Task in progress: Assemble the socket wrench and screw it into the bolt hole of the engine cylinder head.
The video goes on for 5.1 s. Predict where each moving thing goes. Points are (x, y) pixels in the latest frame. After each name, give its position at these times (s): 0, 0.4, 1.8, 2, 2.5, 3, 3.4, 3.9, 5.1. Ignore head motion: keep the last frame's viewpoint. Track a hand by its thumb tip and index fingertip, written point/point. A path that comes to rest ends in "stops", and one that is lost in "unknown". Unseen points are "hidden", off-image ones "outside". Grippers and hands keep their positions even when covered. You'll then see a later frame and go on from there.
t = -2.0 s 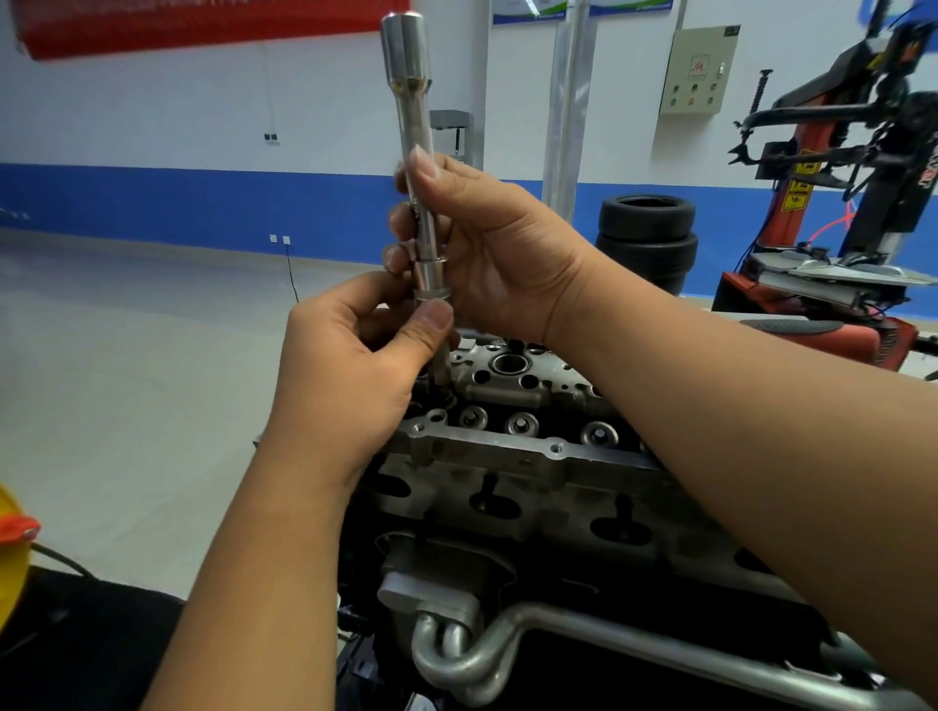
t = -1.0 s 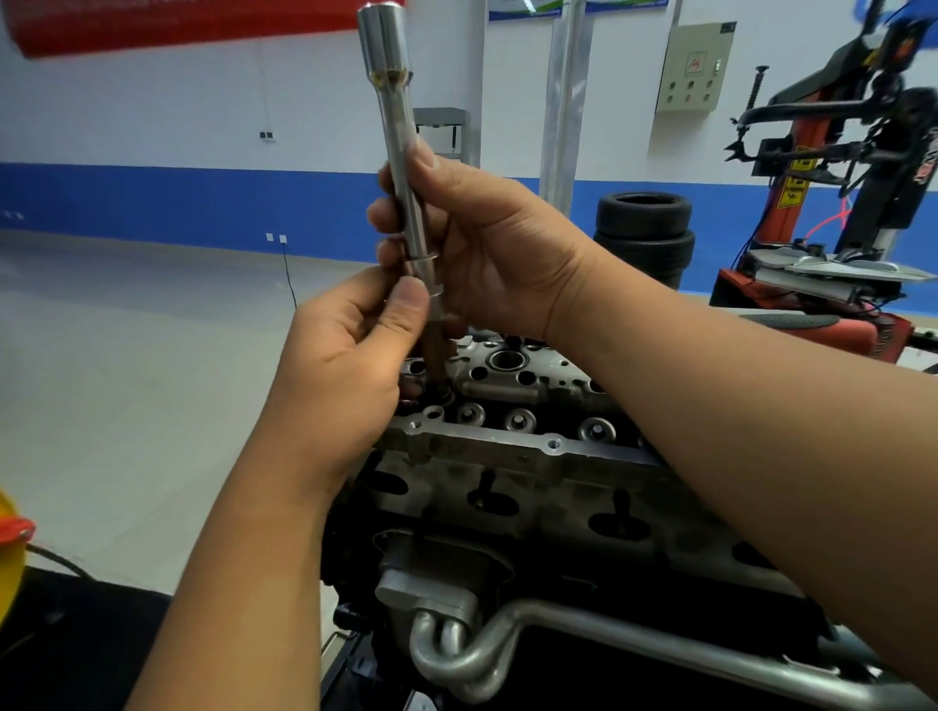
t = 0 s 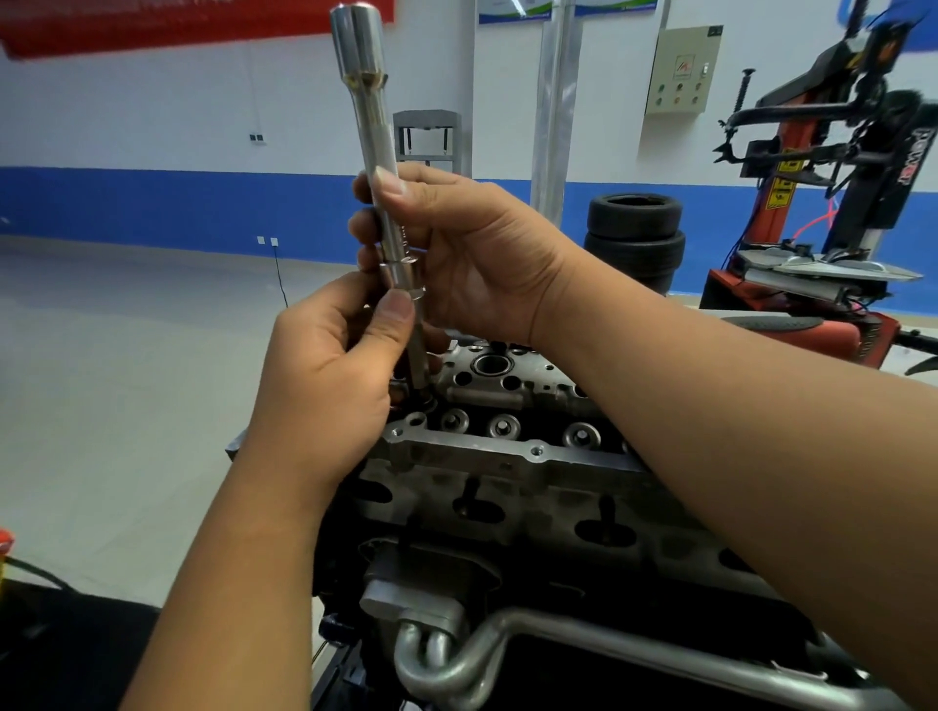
left hand: (399, 286)/(431, 276) (410, 282)/(434, 283) (403, 306)/(425, 284) (410, 307)/(420, 289) (446, 301)/(417, 285) (441, 302)/(423, 276) (442, 302)/(424, 280) (437, 288)/(431, 271) (446, 310)/(434, 274)
right hand: (372, 198)/(364, 209) (373, 201)/(355, 193) (373, 201)/(355, 220) (372, 208)/(364, 222) (379, 178)/(381, 212) (381, 186)/(376, 213) (376, 192)/(380, 211) (378, 180)/(384, 207) (373, 190)/(375, 205)

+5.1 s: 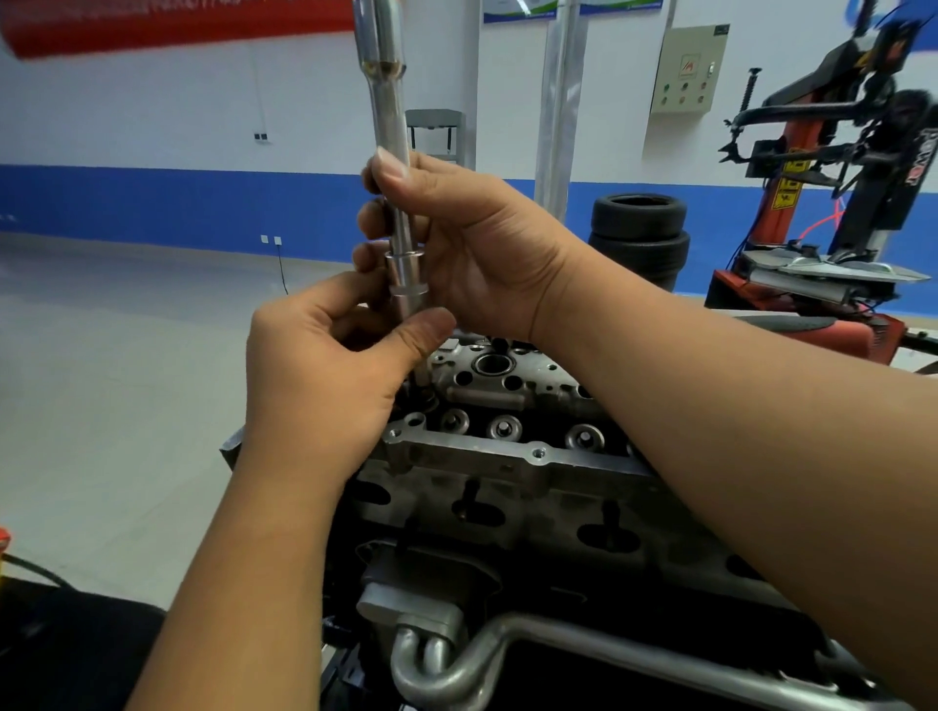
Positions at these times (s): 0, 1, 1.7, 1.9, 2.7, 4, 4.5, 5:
left hand: (446, 308)/(434, 270) (398, 280)/(435, 283) (430, 284)/(414, 283) (411, 289)/(442, 274) (438, 328)/(433, 270) (424, 326)/(433, 273) (434, 326)/(422, 286) (430, 336)/(426, 302)
right hand: (372, 183)/(374, 199) (371, 179)/(368, 207) (364, 200)/(375, 216) (364, 193)/(362, 217) (375, 171)/(371, 207) (368, 169)/(374, 209) (375, 167)/(355, 207) (371, 173)/(376, 201)

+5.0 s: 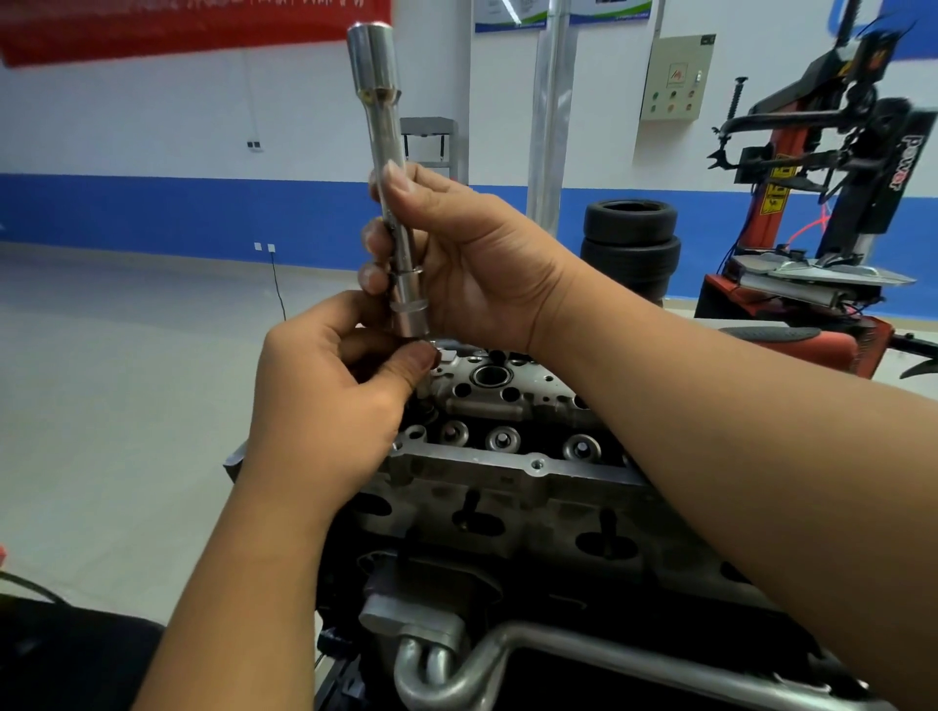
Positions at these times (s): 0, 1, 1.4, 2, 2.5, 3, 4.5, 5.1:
left hand: (430, 348)/(426, 316) (446, 346)/(420, 307) (451, 349)/(424, 310) (439, 349)/(416, 318) (446, 358)/(436, 331) (426, 367)/(420, 332) (460, 352)/(421, 318) (447, 350)/(420, 303)
right hand: (372, 193)/(377, 220) (372, 198)/(372, 230) (367, 201)/(359, 228) (367, 211)/(359, 230) (368, 221)/(370, 235) (366, 223)/(371, 236) (362, 225)/(362, 249) (358, 229)/(360, 258)

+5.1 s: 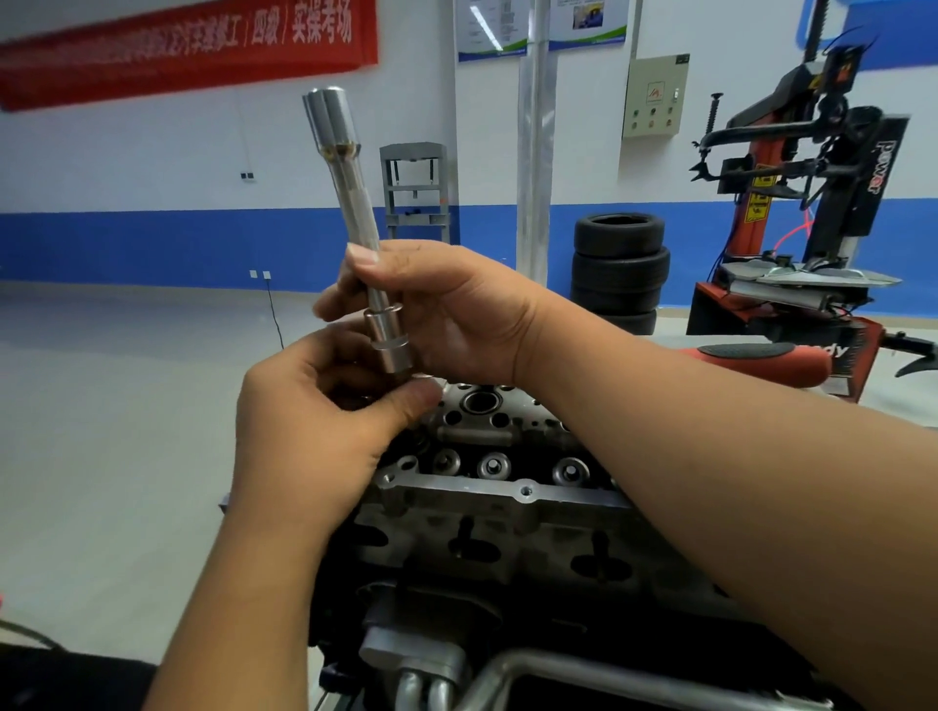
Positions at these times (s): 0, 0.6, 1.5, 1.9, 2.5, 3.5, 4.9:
steel socket extension bar with bit: (371, 273) (378, 275) (340, 279) outside (812, 122) hidden outside
long dark cylinder head bolt: hidden hidden hidden (431, 408) (510, 458) hidden hidden
left hand: (435, 381)/(406, 337) (431, 384)/(396, 330) (304, 460)/(271, 502) (366, 483)/(345, 413) (540, 447)/(541, 506) unknown
right hand: (343, 271)/(345, 299) (344, 254)/(354, 301) (312, 205)/(340, 324) outside outside/(761, 192) unknown

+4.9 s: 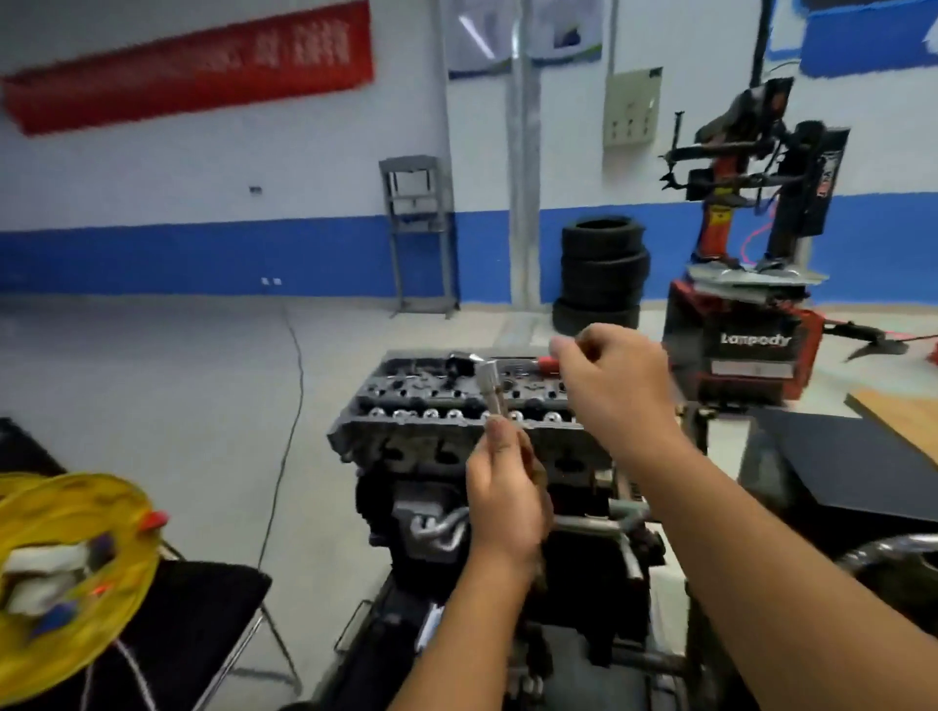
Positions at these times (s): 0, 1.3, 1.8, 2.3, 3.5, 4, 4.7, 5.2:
steel socket extension bar with bit: (506, 440) (321, 346) (331, 338) (334, 331) (335, 300) (330, 300) stops
ratchet wrench with red handle: (539, 364) (461, 352) (417, 281) (429, 276) (398, 307) (378, 314) (344, 264) (343, 267)
left hand: (498, 413)/(525, 452) (330, 335)/(331, 332) (343, 339)/(342, 336) (344, 341)/(345, 347) (347, 319)/(345, 317) (344, 320)/(344, 315) (340, 291)/(340, 312) (343, 295)/(331, 317)
right hand: (554, 336)/(561, 368) (395, 306)/(384, 303) (338, 271)/(313, 242) (340, 276)/(318, 252) (323, 272)/(330, 265) (314, 269)/(304, 268) (335, 272)/(306, 261) (341, 263)/(314, 266)

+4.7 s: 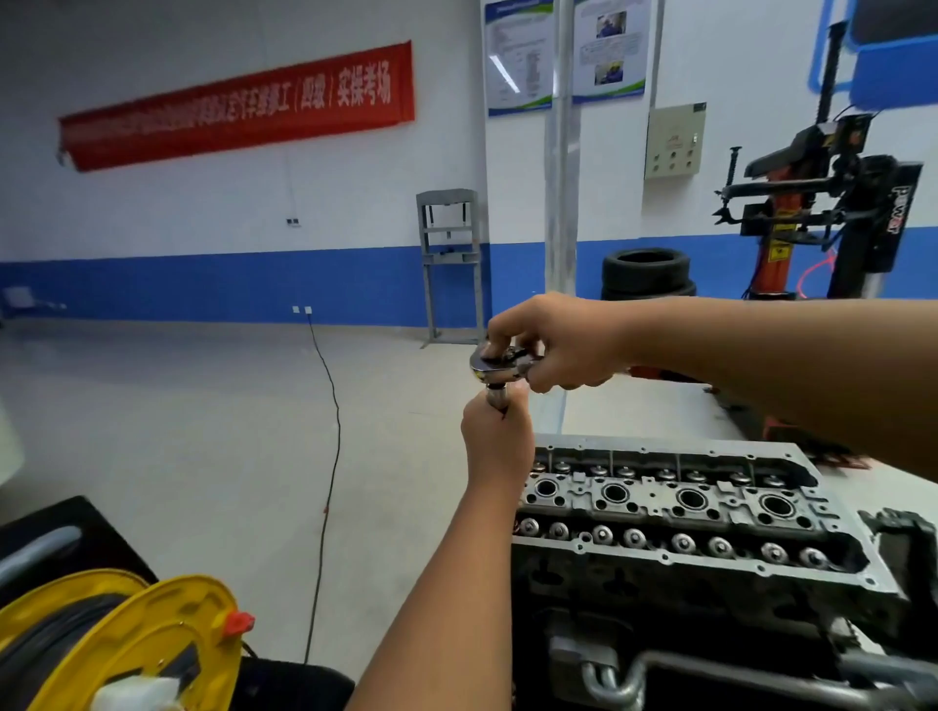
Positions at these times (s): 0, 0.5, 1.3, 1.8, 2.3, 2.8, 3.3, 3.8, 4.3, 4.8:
steel socket extension bar with bit: (498, 402) (491, 401) (508, 403) (482, 412) (508, 404) (503, 391) (504, 392) (507, 387) (484, 397) (497, 385)
ratchet wrench with red handle: (528, 361) (523, 362) (535, 362) (517, 383) (511, 375) (642, 378) (641, 373) (643, 363) (586, 382) (599, 359)
left hand: (516, 389)/(525, 420) (508, 388)/(506, 422) (526, 393)/(526, 429) (496, 420)/(500, 433) (532, 411)/(533, 429) (515, 407)/(519, 418) (518, 398)/(525, 416) (521, 392)/(531, 408) (508, 400)/(503, 414) (522, 390)/(524, 399)
right hand: (529, 376)/(493, 361) (533, 362)/(501, 366) (552, 363)/(521, 366) (518, 394)/(498, 383) (525, 391)/(530, 376) (534, 359)/(534, 358) (539, 354)/(538, 359) (549, 355)/(544, 357) (601, 377)/(634, 385) (636, 347)/(653, 363)

